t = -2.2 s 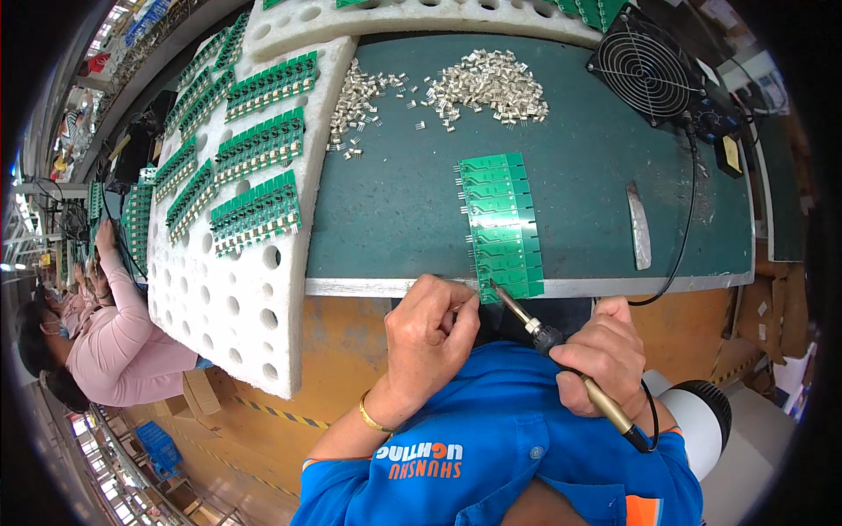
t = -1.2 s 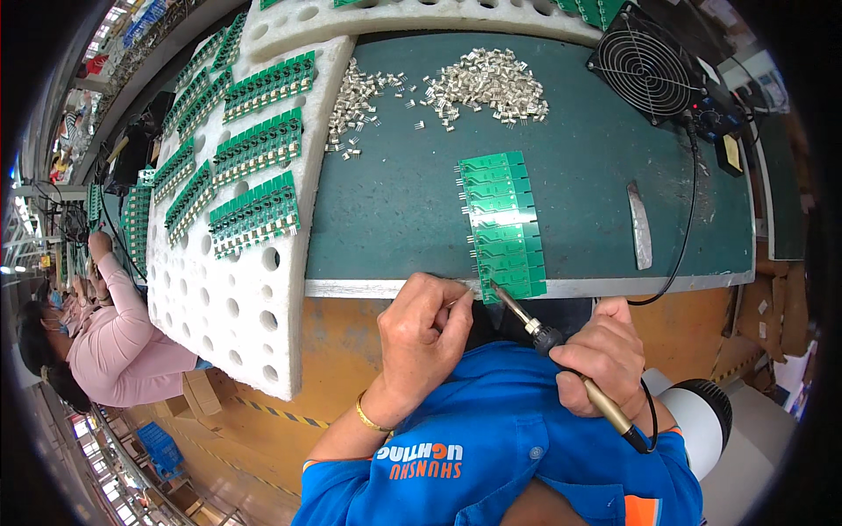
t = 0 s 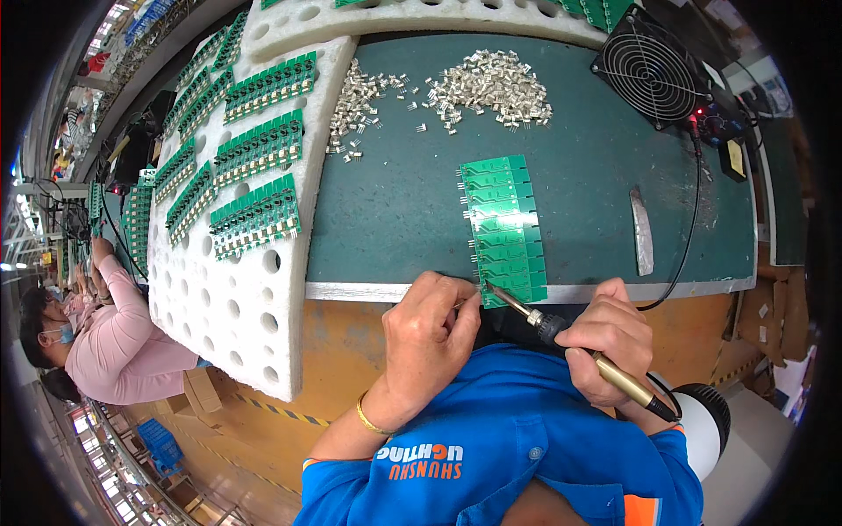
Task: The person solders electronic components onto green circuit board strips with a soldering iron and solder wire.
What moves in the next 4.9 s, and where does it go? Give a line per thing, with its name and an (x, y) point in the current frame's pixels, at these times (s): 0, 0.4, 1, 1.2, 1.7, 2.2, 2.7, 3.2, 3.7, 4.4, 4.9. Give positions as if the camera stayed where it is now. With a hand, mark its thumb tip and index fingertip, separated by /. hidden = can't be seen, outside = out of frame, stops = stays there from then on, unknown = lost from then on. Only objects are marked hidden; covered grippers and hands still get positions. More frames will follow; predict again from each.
soldering iron with gold handle: (579, 348) (581, 343) (589, 345) (590, 351) (588, 361) (583, 362) (577, 367) (572, 371) (566, 375) (560, 377) (560, 375)
thin solder wire: (478, 291) (479, 289) (461, 292) (466, 300) (469, 306) (475, 303) stops
left hand: (472, 299)/(471, 296) (474, 299)/(472, 296) (460, 296)/(451, 301) (460, 303)/(451, 308) (465, 311)/(458, 313) (470, 309)/(463, 313) stops
right hand: (563, 346)/(566, 340) (565, 339)/(568, 335) (577, 343)/(580, 337) (576, 349)/(579, 342) (575, 357)/(577, 350) (568, 363)/(571, 353) (561, 369)/(566, 354) (555, 375)/(562, 359) (541, 387)/(558, 362) (533, 393)/(550, 367) (535, 392)/(550, 366)

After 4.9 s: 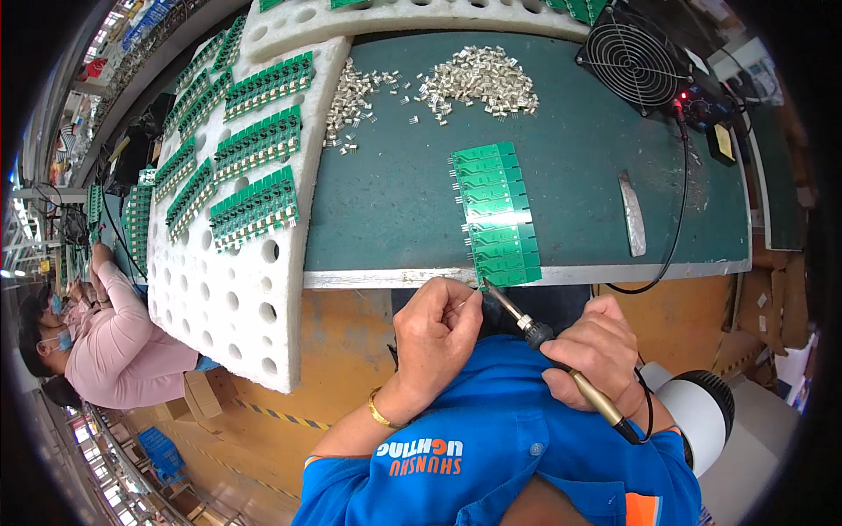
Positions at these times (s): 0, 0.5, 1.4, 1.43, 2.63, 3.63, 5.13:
soldering iron with gold handle: (558, 355) (558, 360) (554, 365) (554, 365) (565, 354) (563, 276) (555, 265)
thin solder wire: (476, 292) (476, 293) (479, 292) (479, 292) (466, 297) (460, 302) (460, 290)
left hand: (474, 295)/(464, 302) (474, 297)/(463, 303) (478, 295)/(465, 302) (479, 295)/(465, 303) (478, 296)/(464, 294) (471, 301)/(468, 290) (475, 289)/(477, 279)
right hand: (534, 374)/(548, 345) (532, 381)/(549, 350) (525, 391)/(545, 356) (525, 392)/(545, 355) (545, 364)/(557, 342) (533, 318)/(547, 290) (525, 295)/(541, 270)

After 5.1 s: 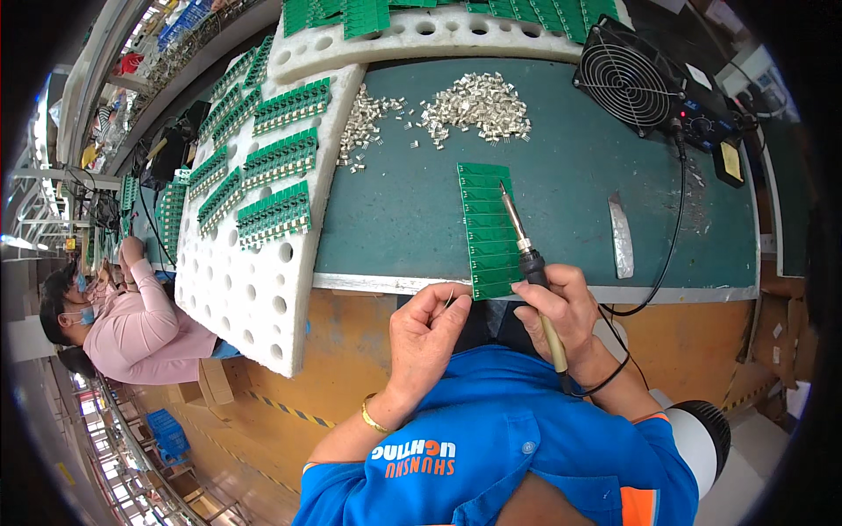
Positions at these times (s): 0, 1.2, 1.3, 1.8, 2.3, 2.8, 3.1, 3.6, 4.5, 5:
soldering iron with gold handle: (537, 283) (539, 285) (540, 285) (538, 282) (578, 245) (573, 237) (577, 239) (587, 222) (579, 216) (576, 214)
green circuit board strip: (491, 231) (492, 232) (494, 232) (493, 233) (501, 240) (512, 252) (514, 254) (522, 235) stops
left hand: (463, 299)/(467, 291) (481, 296)/(475, 272) (483, 296)/(478, 273) (470, 288)/(478, 275) (468, 303)/(479, 287) (469, 316)/(483, 297) (472, 316)/(488, 298) (477, 304)/(490, 286) stops
right hand: (508, 309)/(520, 286) (513, 312)/(524, 284) (511, 310)/(524, 286) (511, 312)/(524, 286) (547, 273)/(561, 244) (547, 265)/(558, 233) (541, 255)/(564, 238) (549, 228)/(572, 215) (544, 226)/(565, 213) (542, 226)/(561, 210)

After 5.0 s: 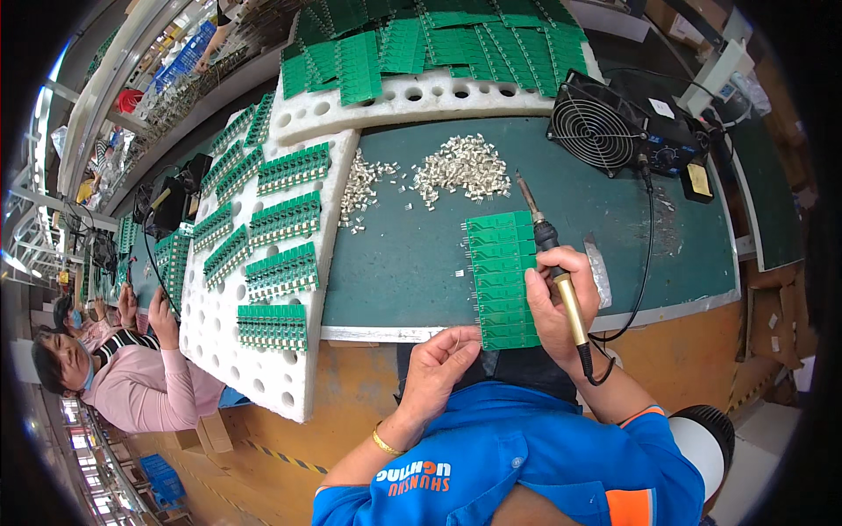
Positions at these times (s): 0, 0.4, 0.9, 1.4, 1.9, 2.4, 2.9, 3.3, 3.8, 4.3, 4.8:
soldering iron with gold handle: (554, 259) (554, 260) (556, 263) (557, 273) (577, 277) (557, 330) (549, 329) (556, 322) (560, 309) (588, 297) (558, 288)
green circuit board strip: (504, 280) (506, 281) (509, 284) (507, 295) (498, 303) (493, 299) (496, 302) stops
thin solder wire: (455, 346) (456, 346) (461, 351) (451, 322) (450, 309) stops
left hand: (472, 347)/(483, 333) (473, 347)/(481, 336) (479, 355)/(485, 340) (476, 313)/(478, 299) (474, 300)/(473, 291) stops
right hand: (524, 273)/(539, 257) (526, 274)/(542, 261) (530, 276)/(543, 264) (530, 287)/(544, 272) (555, 297)/(562, 276) (558, 351)/(553, 330) (551, 346)/(544, 331) (558, 340)/(548, 325) (569, 327)/(557, 313) (590, 317)/(588, 296) (541, 310)/(542, 289)

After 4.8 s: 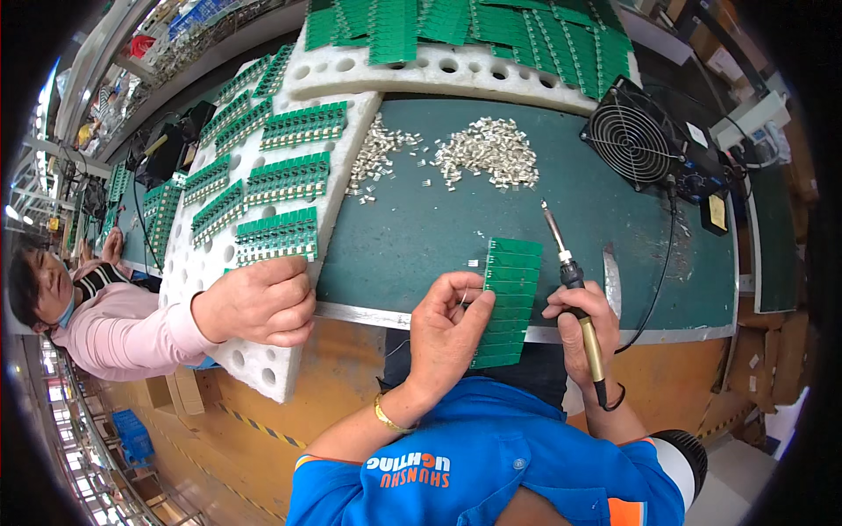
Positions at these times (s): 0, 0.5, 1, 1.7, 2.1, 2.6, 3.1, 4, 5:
soldering iron with gold handle: (578, 295) (580, 291) (610, 297) (608, 289) (605, 291) (605, 285) (588, 280) (577, 273) (577, 276)
green circuit board strip: (508, 302) (528, 299) (554, 304) (549, 304) (546, 302) (546, 301) (528, 297) (522, 296) (523, 302)
thin solder wire: (463, 299) (485, 298) (468, 269) (468, 274) (464, 273) (459, 283) (460, 291) (462, 278) (463, 296)
small silver connector: (472, 263) (472, 263) (481, 263) (482, 269) (483, 277) (485, 288) (487, 299) (489, 290) (492, 292)
left hand: (488, 294)/(483, 279) (513, 294)/(507, 278) (477, 270)/(474, 257) (473, 271)/(469, 260) (466, 262)/(463, 259) (475, 282)/(475, 281) (482, 296)/(483, 292) (483, 281)/(483, 280) (487, 294)/(485, 285)
right hand: (557, 315)/(561, 293) (541, 309)/(564, 287) (578, 306)/(600, 287) (575, 304)/(596, 289) (571, 303)/(593, 286) (572, 299)/(593, 277) (555, 293)/(574, 273) (554, 283)/(566, 263) (548, 297)/(564, 264)

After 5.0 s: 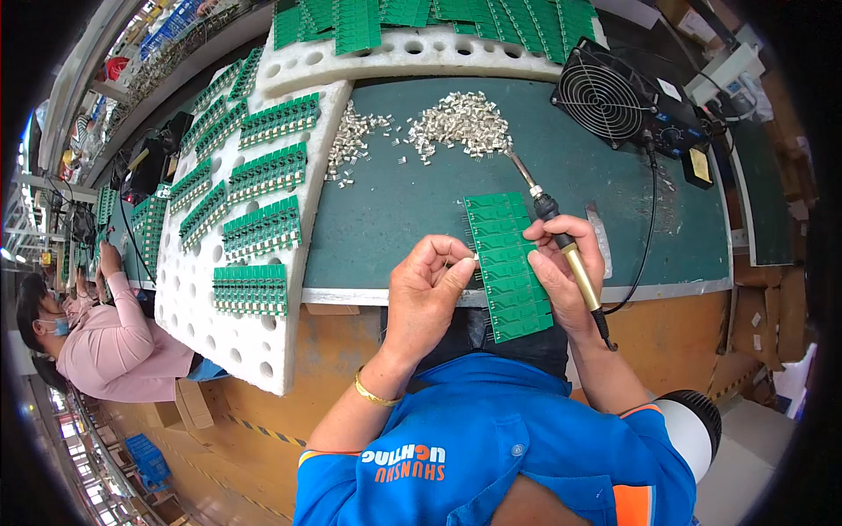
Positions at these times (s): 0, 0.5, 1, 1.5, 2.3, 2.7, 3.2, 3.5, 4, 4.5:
soldering iron with gold handle: (559, 234) (560, 229) (565, 244) (560, 239) (547, 250) (564, 240) stops
right hand: (533, 258)/(544, 223) (532, 250)/(546, 221) (539, 259)/(550, 242) (533, 258)/(546, 237) (522, 261)/(534, 244) (537, 248)/(546, 232) stops

